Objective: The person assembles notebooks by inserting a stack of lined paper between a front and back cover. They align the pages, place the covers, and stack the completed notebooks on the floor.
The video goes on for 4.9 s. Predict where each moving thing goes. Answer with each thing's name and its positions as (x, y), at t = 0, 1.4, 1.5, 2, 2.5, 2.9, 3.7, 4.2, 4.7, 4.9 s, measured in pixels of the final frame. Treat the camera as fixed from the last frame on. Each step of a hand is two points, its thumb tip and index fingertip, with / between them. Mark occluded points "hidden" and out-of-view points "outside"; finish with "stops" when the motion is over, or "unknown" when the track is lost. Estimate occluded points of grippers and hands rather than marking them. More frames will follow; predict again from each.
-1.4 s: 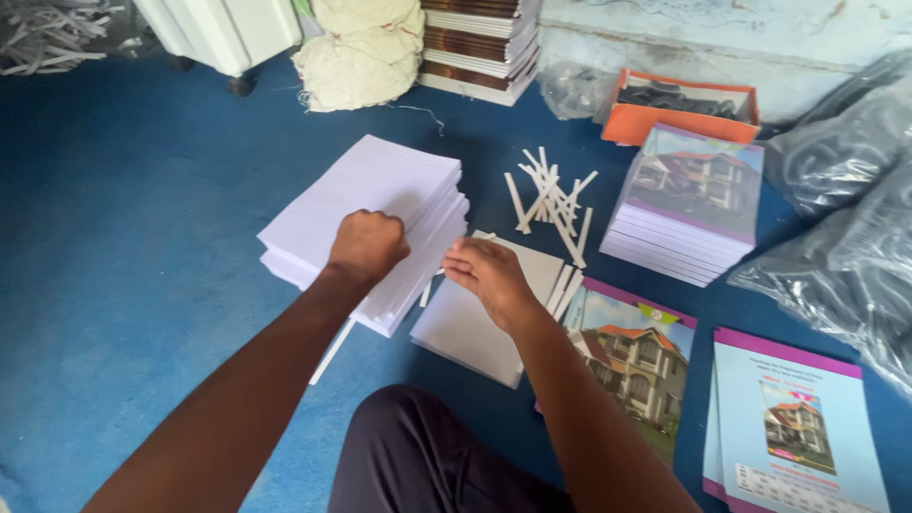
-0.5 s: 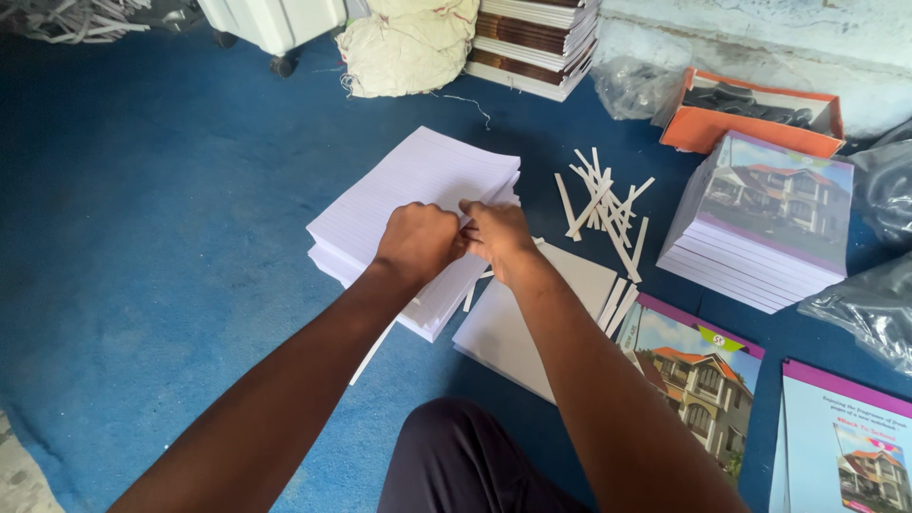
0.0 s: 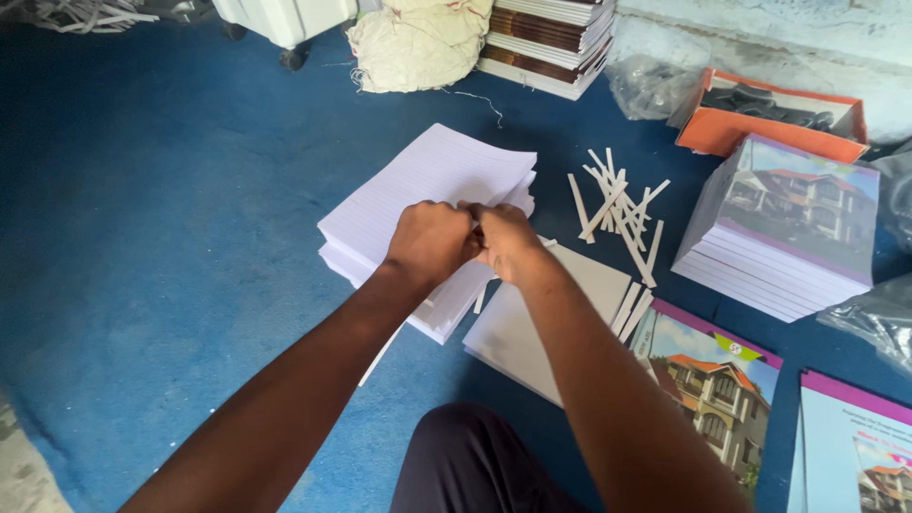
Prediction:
bundle of lined paper: (428, 197) (660, 244) (691, 269) (728, 384) (703, 388) (689, 394) (696, 377) (705, 373) (721, 381) (728, 382)
front cover with house picture: (708, 399) (708, 399) (708, 399) (708, 399) (708, 399) (708, 399) (708, 399) (821, 439) (864, 450) (908, 458)
left hand: (471, 244)/(457, 241) (589, 236)/(574, 235) (613, 260)/(588, 254) (669, 384)/(653, 371) (657, 388)/(635, 376) (649, 394)/(624, 380) (650, 387)/(625, 359) (657, 389)/(637, 361) (677, 399)/(650, 369) (683, 400)/(657, 372)
right hand: (465, 203)/(464, 215) (731, 282)/(722, 251) (768, 314)/(755, 279) (797, 424)/(791, 395) (764, 425)/(763, 406) (752, 422)/(744, 413) (776, 425)/(749, 436) (754, 466)/(784, 462) (800, 464)/(808, 472) (871, 478)/(880, 471)

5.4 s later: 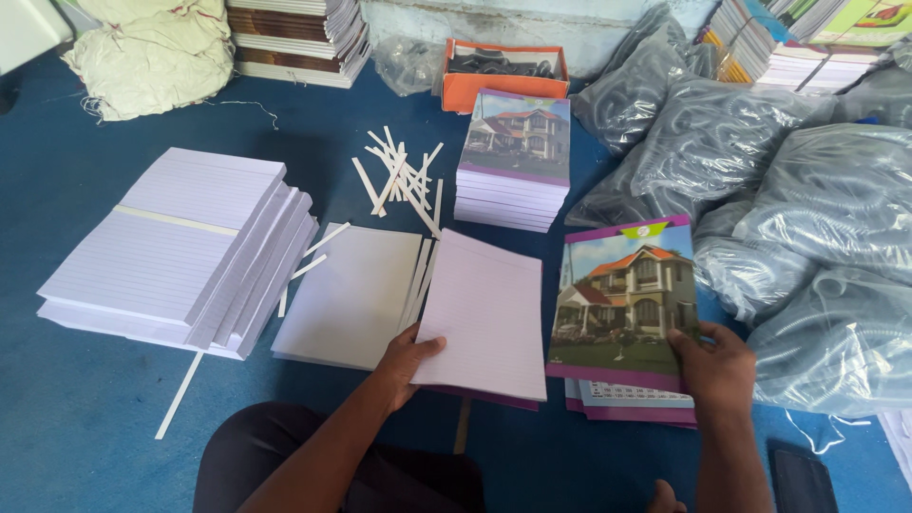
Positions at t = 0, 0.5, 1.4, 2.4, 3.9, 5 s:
bundle of lined paper: (482, 313) (464, 326) (436, 326) (469, 391) (473, 397) (473, 399)
front cover with house picture: (624, 304) (545, 313) (491, 320) (476, 322) stops
left hand: (447, 339)/(435, 325) (447, 343)/(439, 333) (422, 326)/(432, 331) stops
right hand: (674, 333)/(685, 329) (596, 338)/(611, 328) (543, 361)/(560, 334) (526, 360)/(536, 333) (524, 358)/(535, 332) (518, 363)/(529, 333)

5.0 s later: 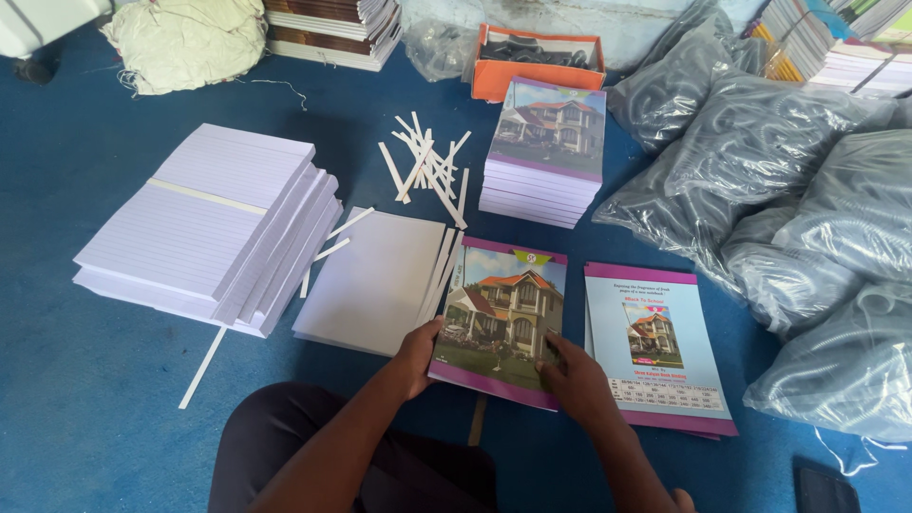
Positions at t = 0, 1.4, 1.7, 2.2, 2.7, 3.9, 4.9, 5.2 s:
front cover with house picture: (500, 321) (504, 321) (504, 321) (503, 320) (505, 321) (473, 310) (433, 247) (473, 271)
light blue back cover: (654, 342) (655, 342) (649, 348) (653, 350) (609, 290) (559, 327) (547, 331) (533, 356)
left hand: (438, 317)/(458, 331) (468, 339)/(463, 328) (468, 338)/(465, 330) (469, 338)/(466, 329) (469, 339)/(468, 334) (465, 336)/(462, 318) (397, 286)/(392, 270) (432, 307)/(428, 289)
right hand: (539, 361)/(550, 332) (580, 363)/(625, 349) (581, 367)/(624, 349) (616, 354)/(625, 366) (644, 301)/(652, 308) (596, 357)/(593, 346) (598, 350)/(594, 338) (578, 351)/(569, 340)

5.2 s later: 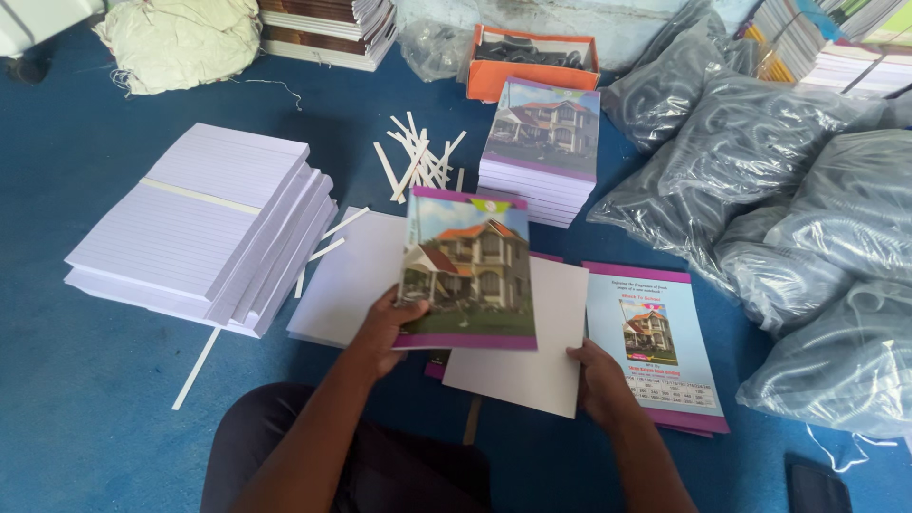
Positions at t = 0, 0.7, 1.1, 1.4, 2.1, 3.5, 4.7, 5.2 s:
front cover with house picture: (467, 269) (504, 314) (506, 316) (506, 314) (507, 318) (502, 320) (502, 321) (511, 321)
light blue back cover: (527, 353) (565, 339) hidden hidden hidden hidden hidden hidden
translucent plastic sheet: (353, 274) (353, 274) (353, 274) (353, 274) (353, 274) (359, 281) (360, 290) (475, 303)
left hand: (426, 305)/(423, 287) (462, 333)/(457, 314) (467, 333)/(462, 314) (467, 331)/(461, 311) (469, 334)/(466, 318) (395, 342)/(381, 308) (390, 307)/(388, 307) (461, 328)/(454, 331)
right hand: (572, 348)/(563, 338) (576, 332)/(553, 334) (570, 333)/(547, 339) (568, 332)/(543, 345) (550, 345)/(544, 347) (540, 352)/(542, 347) stops

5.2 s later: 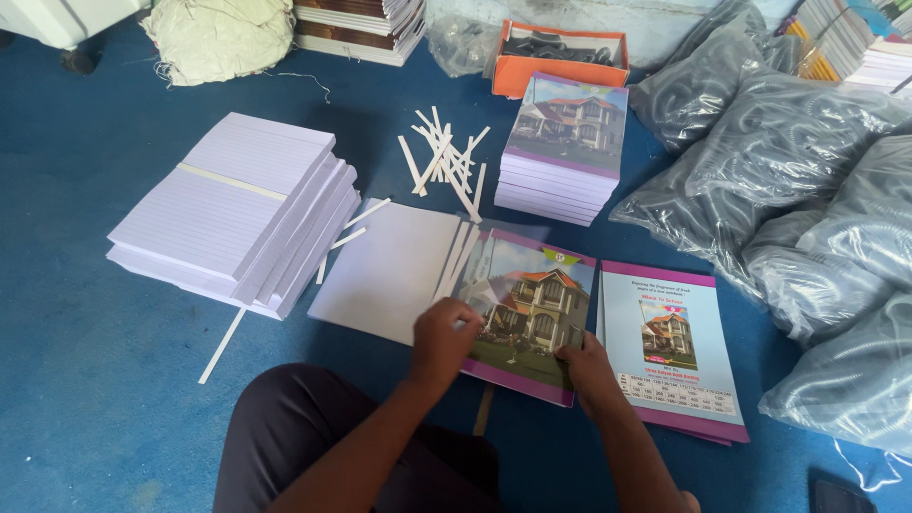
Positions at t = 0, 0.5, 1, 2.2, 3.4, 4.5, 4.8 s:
bundle of lined paper: hidden hidden hidden hidden hidden (502, 274) (532, 273)
front cover with house picture: (530, 315) (530, 314) (527, 315) (525, 315) (532, 291) (510, 305) (530, 301)
translucent plastic sheet: (487, 278) (490, 298) (498, 309) (519, 314) (531, 291) (508, 304) (528, 300)
left hand: (480, 318)/(473, 321) (538, 363)/(517, 355) (444, 319)/(429, 297) (463, 339)/(457, 315) (466, 334)/(461, 320) (463, 282)/(444, 256) (464, 280)/(445, 250)
right hand: (558, 348)/(561, 344) (558, 348)/(560, 342) (558, 346)/(560, 339) (564, 343)/(572, 324) (564, 296)/(574, 278) (558, 301)/(552, 273) (602, 309)/(621, 280)

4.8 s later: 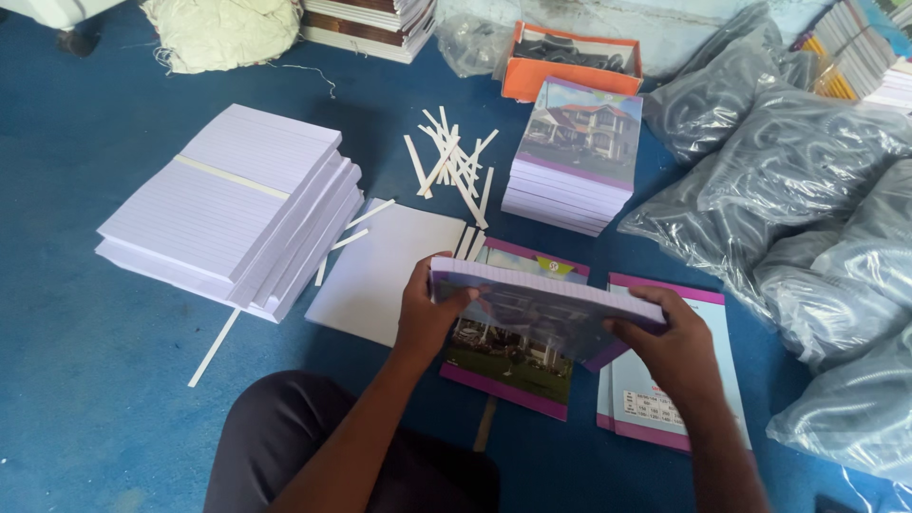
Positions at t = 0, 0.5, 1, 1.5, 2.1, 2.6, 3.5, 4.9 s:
bundle of lined paper: (542, 288) (546, 275) (543, 268) (546, 272) (550, 275) (517, 272) (530, 230) (586, 243)
front cover with house picture: (539, 316) (543, 308) (539, 307) (539, 310) (547, 312) (522, 308) (525, 288) (572, 298)
light blue back cover: hidden hidden hidden hidden (597, 259) (626, 260) hidden hidden
translucent plastic sheet: (539, 316) (543, 308) (539, 307) (539, 310) (547, 312) (522, 308) (525, 288) (572, 298)
left hand: (471, 292)/(453, 260) (467, 287)/(456, 254) (464, 289)/(459, 266) (466, 294)/(463, 266) (467, 292)/(464, 265) (465, 292)/(464, 263) (435, 280)/(416, 266) (513, 289)/(492, 258)
right hand: (612, 328)/(632, 298) (618, 321)/(628, 301) (602, 325)/(620, 315) (602, 331)/(610, 312) (630, 321)/(662, 269) (518, 305)/(521, 220) (558, 276)/(553, 258) (591, 313)/(605, 303)

